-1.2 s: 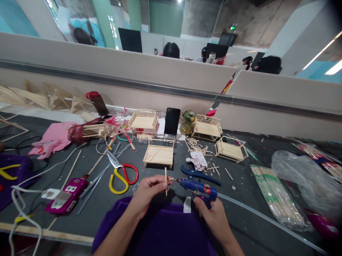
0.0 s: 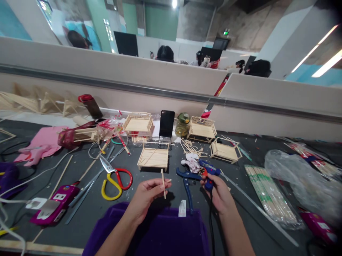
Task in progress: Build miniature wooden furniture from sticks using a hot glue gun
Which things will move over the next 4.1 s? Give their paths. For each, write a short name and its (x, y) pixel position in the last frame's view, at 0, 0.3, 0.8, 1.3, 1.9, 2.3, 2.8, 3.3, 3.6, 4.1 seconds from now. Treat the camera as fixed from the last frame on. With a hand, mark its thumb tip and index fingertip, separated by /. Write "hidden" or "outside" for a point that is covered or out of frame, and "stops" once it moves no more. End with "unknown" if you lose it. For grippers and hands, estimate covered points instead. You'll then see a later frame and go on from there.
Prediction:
short wooden stick: (168, 181) (169, 177) (172, 174) (174, 174) (181, 174) (174, 188) (171, 191) stops
left hand: (166, 185)/(168, 183) (167, 182)/(168, 180) (168, 180)/(169, 178) (170, 180)/(170, 179) (168, 178)/(168, 178) (166, 176)/(164, 179) (168, 178)/(165, 180) stops
right hand: (207, 173)/(206, 174) (205, 178)/(205, 174) (185, 181)/(182, 182) (177, 177)/(176, 176) (184, 174)/(183, 172) (179, 187)/(176, 189) (177, 189)/(173, 192) stops

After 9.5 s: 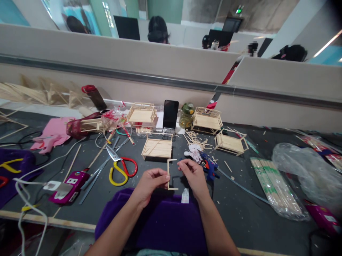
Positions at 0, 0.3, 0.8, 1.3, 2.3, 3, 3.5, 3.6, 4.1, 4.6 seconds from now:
long wooden rail stick: (168, 175) (169, 177) (169, 177) (167, 174) (174, 148) (170, 146) stops
short wooden stick: (173, 189) (173, 192) (173, 192) (170, 187) (171, 159) (168, 155) stops
left hand: (171, 176)/(168, 178) (172, 179)/(169, 180) (172, 179)/(169, 180) (170, 176)/(166, 177) (164, 150)/(164, 151) (161, 149)/(164, 144) (164, 156)/(165, 156) (166, 158)/(165, 156) stops
right hand: (180, 163)/(178, 166) (179, 162)/(178, 165) (179, 162)/(178, 166) (181, 162)/(180, 165) (173, 145)/(175, 150) (168, 142)/(173, 147) stops

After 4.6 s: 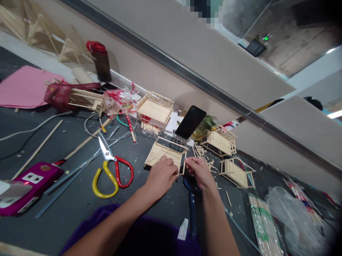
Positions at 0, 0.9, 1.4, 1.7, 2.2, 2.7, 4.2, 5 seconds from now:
left hand: (176, 176)/(176, 177) (176, 176)/(177, 176) (181, 177)/(179, 176) (180, 175)/(179, 177) (181, 174)/(179, 176) (181, 173)/(179, 177) (174, 164)/(176, 162) (175, 165)/(177, 162)
right hand: (185, 158)/(186, 164) (185, 158)/(186, 164) (185, 158)/(185, 163) (185, 158)/(185, 163) (188, 161)/(187, 169) stops

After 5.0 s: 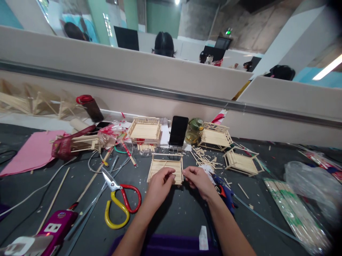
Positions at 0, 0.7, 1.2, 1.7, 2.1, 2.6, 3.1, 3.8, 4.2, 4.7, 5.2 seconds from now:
long wooden rail stick: (182, 169) (184, 170) (188, 169) (189, 168) (188, 168) (188, 167) (188, 168) (189, 168) (188, 168) (188, 168) (186, 167)
left hand: (174, 175)/(176, 172) (185, 170)/(182, 168) (192, 169)/(185, 165) stops
right hand: (182, 170)/(186, 177) (190, 174)/(190, 180) (196, 191)/(196, 198) (194, 198)/(192, 205) (193, 199)/(191, 204) (193, 197)/(190, 201) (192, 191)/(189, 190) (188, 186)/(187, 183) (189, 186)/(187, 183) (190, 186)/(187, 185) (187, 183)/(185, 181)

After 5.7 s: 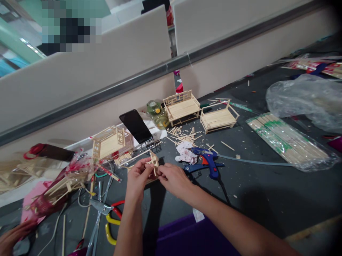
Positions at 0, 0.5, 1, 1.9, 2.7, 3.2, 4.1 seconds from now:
blue hot glue gun: (208, 157) (208, 157) (208, 157) (208, 158) (220, 145) (180, 154) (173, 154)
right hand: (162, 176)/(159, 176) (177, 172)/(174, 173) (200, 169)/(197, 172) (211, 170)/(211, 170) (211, 163)/(207, 153) (175, 162)/(177, 163) (169, 164)/(171, 162)

